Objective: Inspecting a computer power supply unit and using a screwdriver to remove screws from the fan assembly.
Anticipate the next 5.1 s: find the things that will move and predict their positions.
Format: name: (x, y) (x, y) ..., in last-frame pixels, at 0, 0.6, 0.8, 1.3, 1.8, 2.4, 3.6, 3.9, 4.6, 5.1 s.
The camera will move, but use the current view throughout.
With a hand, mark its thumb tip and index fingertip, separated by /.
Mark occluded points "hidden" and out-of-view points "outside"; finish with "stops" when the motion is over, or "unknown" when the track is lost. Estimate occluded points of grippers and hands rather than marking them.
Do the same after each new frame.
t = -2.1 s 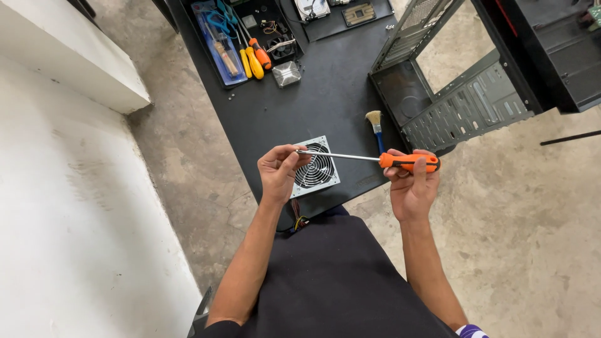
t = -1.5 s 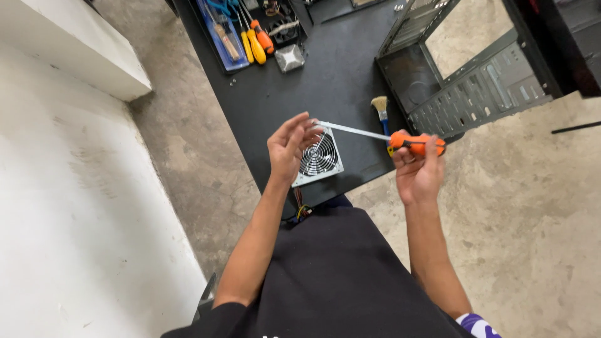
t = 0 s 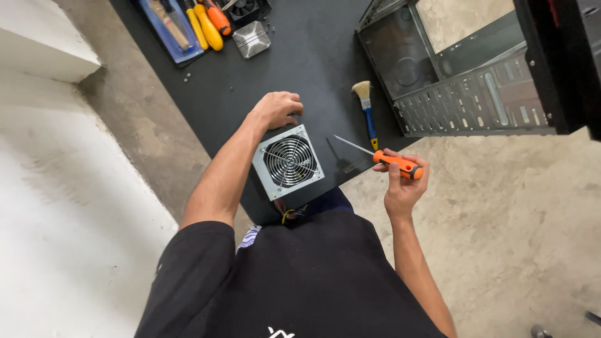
orange-handled long screwdriver: (383, 159) (383, 134) (382, 142) (388, 156) (368, 147) (348, 137) (309, 133) (308, 136) (316, 134) (317, 129)
small silver screw: hidden (302, 108) (296, 117) (304, 140) (303, 139) (294, 141) (294, 138) hidden hidden hidden
left hand: (295, 123)/(297, 114) (304, 108)/(301, 104) (301, 117)/(298, 114) (308, 141)/(306, 128) (323, 189)/(293, 113) (314, 182)/(291, 119) (297, 128)/(299, 128) (295, 124)/(294, 128) (295, 125)/(294, 128) (301, 135)/(301, 126)
right hand: (395, 161)/(402, 156) (416, 142)/(421, 132) (417, 151)/(420, 139) (429, 160)/(429, 149) (392, 149)/(403, 136) (359, 132)/(370, 120) (298, 138)/(307, 125) (294, 140)/(305, 127) (303, 140)/(315, 129) (297, 132)/(320, 121)

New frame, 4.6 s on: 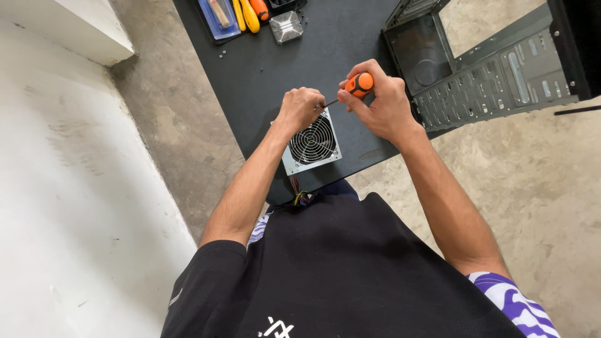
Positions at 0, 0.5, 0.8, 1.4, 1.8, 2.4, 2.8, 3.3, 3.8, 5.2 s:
orange-handled long screwdriver: (352, 88) (354, 84) (349, 75) (339, 85) (340, 88) (334, 91) (337, 97) (340, 89) (340, 88) (344, 90)
left hand: (321, 106)/(320, 109) (326, 114)/(327, 106) (329, 106)/(326, 109) (327, 104)/(330, 107) (330, 106)/(329, 108) (329, 104)/(328, 106) (334, 107)/(330, 103) (329, 107)/(331, 104) (333, 105)/(330, 108) (330, 123)/(322, 110)
right hand: (339, 93)/(352, 82) (335, 86)/(358, 76) (331, 80)/(349, 33) (350, 93)/(334, 73) (359, 84)/(345, 83) (316, 74)/(349, 81) (330, 81)/(360, 83) (361, 84)/(344, 80) (338, 87)/(350, 80) (348, 85)/(364, 86)

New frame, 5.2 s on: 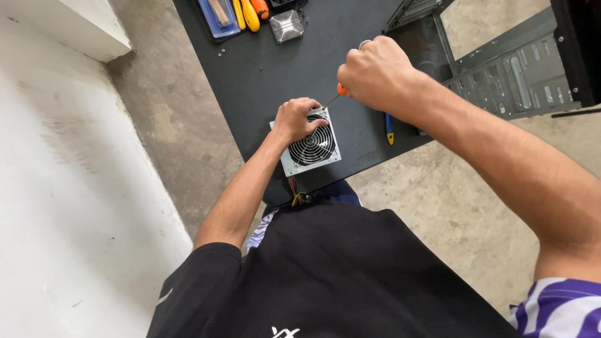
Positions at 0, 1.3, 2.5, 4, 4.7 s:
orange-handled long screwdriver: (342, 90) (390, 92) (422, 149) (356, 154) (364, 159)
small silver screw: hidden (309, 97) (335, 144) (325, 170) hidden
left hand: (327, 123)/(319, 110) (295, 95)/(298, 92) (316, 135)/(319, 120) (346, 160)/(343, 158) (346, 160)/(349, 158)
right hand: (345, 86)/(361, 86) (408, 93)/(414, 81) (437, 152)/(446, 141) (359, 158)/(369, 146) (374, 170)/(349, 140)

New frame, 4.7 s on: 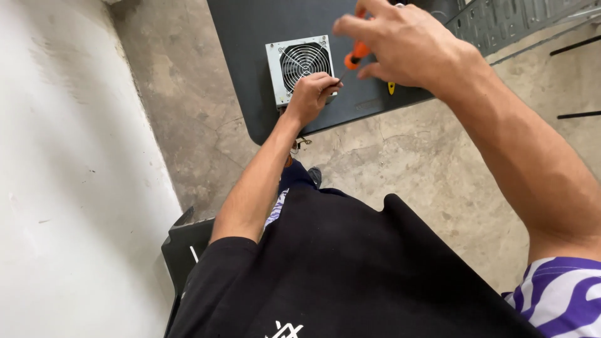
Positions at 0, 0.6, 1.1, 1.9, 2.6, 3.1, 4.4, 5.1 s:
orange-handled long screwdriver: (354, 59) (343, 70) (345, 71) (345, 75) (327, 71) (353, 65) (348, 73) (357, 50)
left hand: (338, 87)/(341, 86) (345, 97)/(339, 86) (345, 87)/(344, 74) (341, 89)/(337, 90) (332, 92)/(329, 96) (339, 91)/(337, 91) (329, 95)/(335, 96) (338, 89)/(342, 87)
right hand: (364, 76)/(340, 32) (336, 57)/(358, 54) (326, 56)/(368, 55) (325, 65)/(360, 66) (328, 38)/(316, 60) (386, 20)/(353, 50) (334, 82)/(333, 56) (335, 59)/(357, 43)

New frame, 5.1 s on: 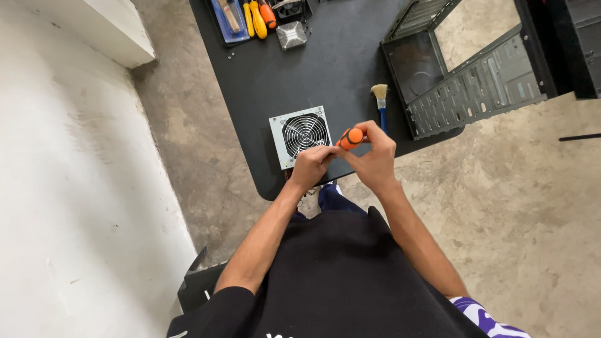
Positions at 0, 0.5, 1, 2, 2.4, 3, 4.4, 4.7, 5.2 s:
orange-handled long screwdriver: (349, 141) (351, 138) (365, 93) (330, 94) (330, 94) (330, 94) (333, 95) (342, 87) (342, 51)
grey power supply unit with cables: (301, 136) (301, 136) (301, 136) (298, 141) (267, 117) (242, 69) stops
blue-handled paintbrush: (381, 110) (381, 110) (381, 110) (381, 110) (381, 110) (381, 110) (381, 110) (384, 113) (360, 58)
left hand: (337, 154)/(340, 153) (333, 155)/(339, 153) (321, 164)/(327, 158) (284, 181)/(275, 162) (241, 128)/(239, 134) (213, 71)/(204, 68) (351, 115)/(344, 108) (347, 113)/(344, 101) (346, 82)/(344, 68)
right hand: (331, 146)/(349, 133) (337, 144)/(339, 139) (349, 112)/(355, 112) (312, 170)/(308, 129) (274, 103)/(283, 86) (250, 48)/(263, 43) (381, 186)/(383, 170) (379, 155)/(378, 137) (354, 102)/(357, 82)

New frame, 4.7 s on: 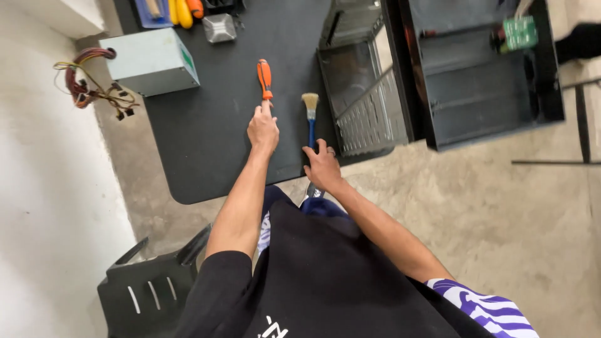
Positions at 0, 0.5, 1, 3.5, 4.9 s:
orange-handled long screwdriver: (267, 92) (271, 54) (269, 42) hidden (263, 76)
blue-handled paintbrush: (311, 124) (291, 62) (291, 46) stops
open metal computer case: (368, 84) (368, 84) (368, 84) (431, 102) (420, 105)
black plastic case front panel: (488, 66) (488, 66) (488, 66) hidden (172, 128)
left hand: (274, 120)/(271, 107) (277, 87)/(276, 71) (278, 74)/(272, 60) unknown
right hand: (306, 167)/(305, 149) (284, 109)/(290, 88) (279, 106)/(285, 74) (501, 111)/(480, 139) (564, 87)/(539, 91)

